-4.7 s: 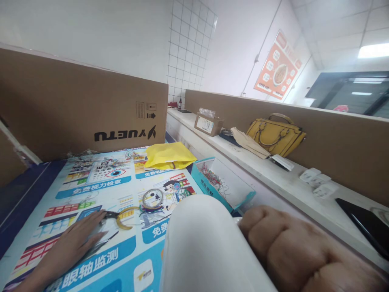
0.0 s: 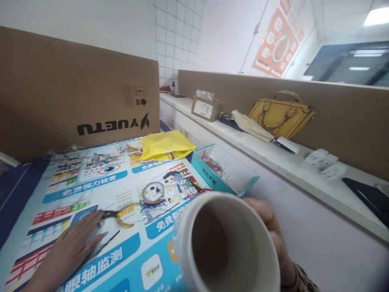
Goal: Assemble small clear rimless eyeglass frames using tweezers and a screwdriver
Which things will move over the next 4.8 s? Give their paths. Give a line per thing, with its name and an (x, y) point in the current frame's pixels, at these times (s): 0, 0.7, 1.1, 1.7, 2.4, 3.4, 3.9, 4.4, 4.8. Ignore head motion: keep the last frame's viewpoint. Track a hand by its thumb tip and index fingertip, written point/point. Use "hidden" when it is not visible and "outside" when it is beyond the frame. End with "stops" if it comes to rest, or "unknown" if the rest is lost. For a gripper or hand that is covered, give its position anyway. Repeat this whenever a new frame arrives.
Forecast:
white ceramic mug: (226, 245) (305, 144) (284, 154) hidden hidden hidden hidden hidden hidden
yellow-handled pliers: (121, 215) (121, 215) (121, 215) (121, 215) (118, 209) (116, 209) (111, 213) stops
left hand: (101, 237)/(104, 213) (97, 236)/(103, 214) (102, 237)/(107, 212) (64, 227)/(74, 217) (58, 235)/(64, 233) outside outside outside outside
right hand: (251, 237)/(240, 236) (327, 138)/(324, 149) unknown

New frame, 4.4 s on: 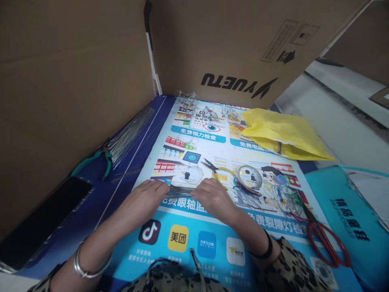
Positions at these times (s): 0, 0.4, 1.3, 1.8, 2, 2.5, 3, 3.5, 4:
small thin wire frame piece: hidden (216, 173) (200, 156) stops
left hand: (165, 195)/(166, 195) (169, 200)/(172, 196) (192, 160)/(194, 160) (192, 162)/(193, 164) (191, 162)/(192, 164) (191, 156)/(197, 158) (198, 155)/(197, 154) (198, 156)/(196, 156) (198, 157)/(195, 157)
right hand: (195, 196)/(191, 195) (223, 180)/(219, 183) (207, 162)/(206, 164) (201, 163)/(200, 163) (201, 162)/(200, 162) (202, 162)/(199, 158) (200, 158)/(200, 154) stops

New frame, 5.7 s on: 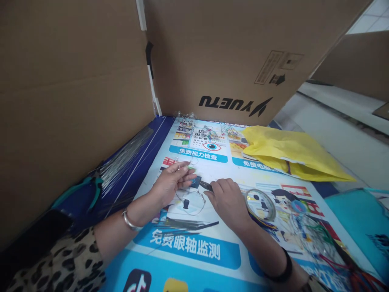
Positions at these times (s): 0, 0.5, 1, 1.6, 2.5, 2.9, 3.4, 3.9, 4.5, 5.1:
yellow-handled pliers: (211, 188) (209, 189) (207, 192) (208, 194) (219, 205) (213, 190) (203, 195) (199, 195) stops
small thin wire frame piece: (191, 167) (192, 179) (192, 184) (193, 186) (201, 197) (193, 178) (191, 186) stops
left hand: (189, 168)/(189, 165) (192, 171)/(190, 175) (195, 175)/(191, 181) (198, 177)/(192, 183) (202, 191)/(201, 196) (194, 173)/(193, 182) (196, 176)/(198, 181) (198, 178)/(201, 184) stops
right hand: (207, 191)/(212, 189) (213, 190)/(210, 183) (213, 192)/(208, 185) (214, 192)/(209, 186) (213, 209)/(217, 215) (211, 193)/(211, 189) (212, 194)/(205, 186) (209, 196)/(202, 188) stops

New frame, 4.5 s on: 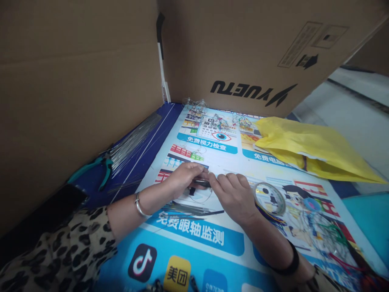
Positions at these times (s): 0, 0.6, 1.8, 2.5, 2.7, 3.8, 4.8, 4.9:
yellow-handled pliers: (207, 183) (207, 183) (220, 194) (224, 180) stops
small thin wire frame piece: (201, 174) (202, 174) (209, 186) (207, 167) (208, 170) (209, 169) (204, 171) (204, 171)
left hand: (207, 167)/(209, 173) (207, 167)/(209, 174) (212, 184)/(219, 186) (206, 165)/(210, 164) (209, 170)/(215, 167) (209, 171)/(214, 168) (198, 177)/(195, 179) (198, 177)/(195, 178)
right hand: (216, 184)/(209, 177) (216, 184)/(210, 178) (215, 195)/(211, 192) (219, 182)/(220, 184) (217, 183)/(217, 183) (218, 182)/(218, 180) (220, 180)/(222, 181) (220, 180)/(222, 180)

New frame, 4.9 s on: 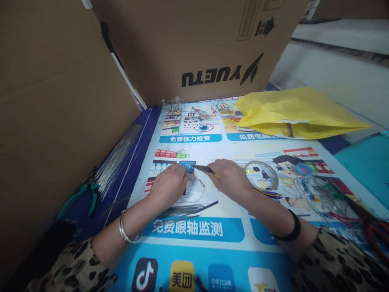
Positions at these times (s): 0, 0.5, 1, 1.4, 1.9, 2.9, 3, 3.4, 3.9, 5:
yellow-handled pliers: (210, 170) (211, 169) (211, 169) (210, 169) (208, 171) (217, 164) (218, 164) (215, 174) (212, 174) (211, 175)
left hand: (184, 175)/(183, 178) (188, 175)/(186, 175) (184, 169)/(184, 170) (182, 166)/(181, 169) (181, 165)/(181, 166) (180, 163)/(181, 164) (181, 163)/(182, 164) (184, 167)/(185, 166) (188, 167)/(187, 167) (194, 173)/(193, 180)
right hand: (208, 173)/(210, 172) (209, 171)/(211, 171) (210, 171)/(210, 170) (211, 170)/(211, 169) (210, 172)/(211, 173) (226, 165)/(223, 166) (229, 165)/(226, 167) (214, 177)/(215, 176) (209, 176)/(212, 178) (208, 177)/(210, 179)

